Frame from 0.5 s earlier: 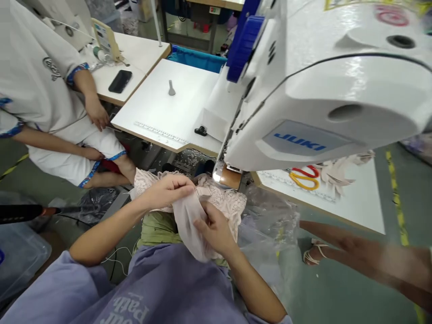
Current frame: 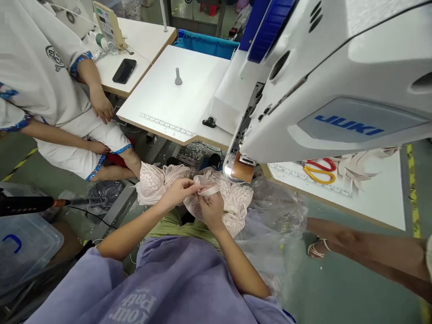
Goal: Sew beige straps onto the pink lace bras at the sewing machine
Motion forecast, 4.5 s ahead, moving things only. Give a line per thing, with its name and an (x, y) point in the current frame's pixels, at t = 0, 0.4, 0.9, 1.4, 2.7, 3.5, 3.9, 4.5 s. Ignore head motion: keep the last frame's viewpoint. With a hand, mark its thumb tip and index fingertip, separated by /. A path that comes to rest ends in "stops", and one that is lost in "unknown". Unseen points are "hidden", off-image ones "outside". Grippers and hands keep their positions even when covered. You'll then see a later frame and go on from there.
pale pink bra piece with strap: (201, 196) (210, 203) (221, 199) (217, 201) (219, 204) (221, 202) (230, 204) (240, 219)
red and yellow scissors: (317, 170) (317, 170) (317, 170) (316, 176) (229, 215) (274, 202) (308, 164) (310, 171)
left hand: (201, 184)/(198, 191) (207, 187)/(206, 193) (208, 182)/(201, 190) (197, 182)/(194, 192) (217, 190)/(215, 197) (209, 187)/(212, 185) (221, 189)/(220, 193) (253, 194)/(241, 206)
right hand: (200, 192)/(198, 192) (210, 194)/(210, 184) (244, 190)/(237, 184) (312, 178)/(315, 167) (225, 223)/(231, 209) (270, 205)/(273, 198) (300, 168)/(305, 160) (269, 203)/(247, 210)

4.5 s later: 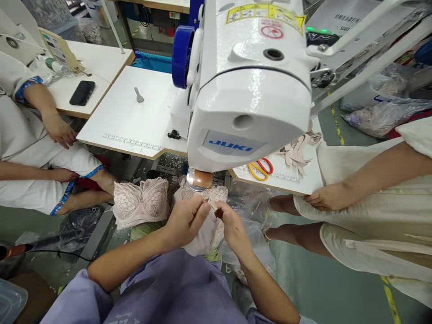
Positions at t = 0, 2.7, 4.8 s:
pale pink bra piece with strap: (203, 229) (202, 192) hidden
left hand: (209, 204)/(201, 217) (190, 179)/(193, 179) unknown

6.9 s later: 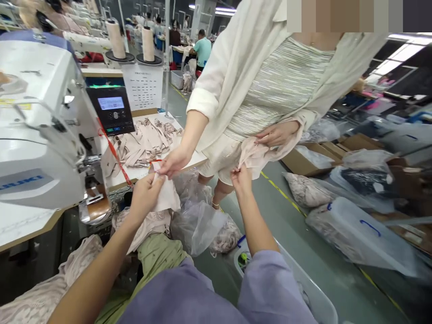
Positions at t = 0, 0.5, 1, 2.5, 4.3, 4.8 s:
pale pink bra piece with strap: (164, 193) (181, 171) (181, 171) hidden hidden hidden
left hand: (166, 176)/(165, 185) (169, 194)/(167, 192) (163, 211)/(161, 212) (132, 255)/(136, 258) unknown
right hand: (243, 156)/(242, 164) (269, 165)/(264, 176) (237, 180)/(235, 188) (150, 234)/(150, 216) (171, 234)/(170, 231) (164, 230)/(163, 227)

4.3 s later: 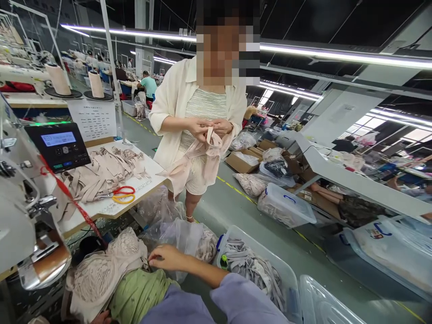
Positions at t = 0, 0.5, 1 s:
right hand: (149, 265)/(147, 262) (141, 262)/(139, 260) (106, 221)/(105, 219)

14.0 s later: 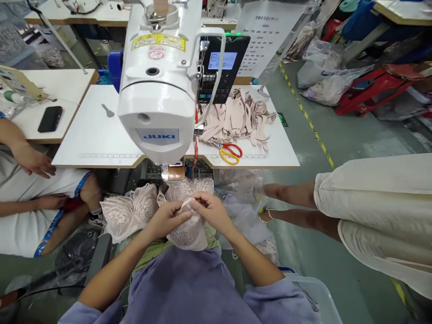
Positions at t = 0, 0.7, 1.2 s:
left hand: (190, 214)/(185, 219) (185, 204)/(177, 215) (181, 201)/(175, 213)
right hand: (189, 202)/(187, 203) (227, 131)/(226, 133) (238, 118)/(235, 122)

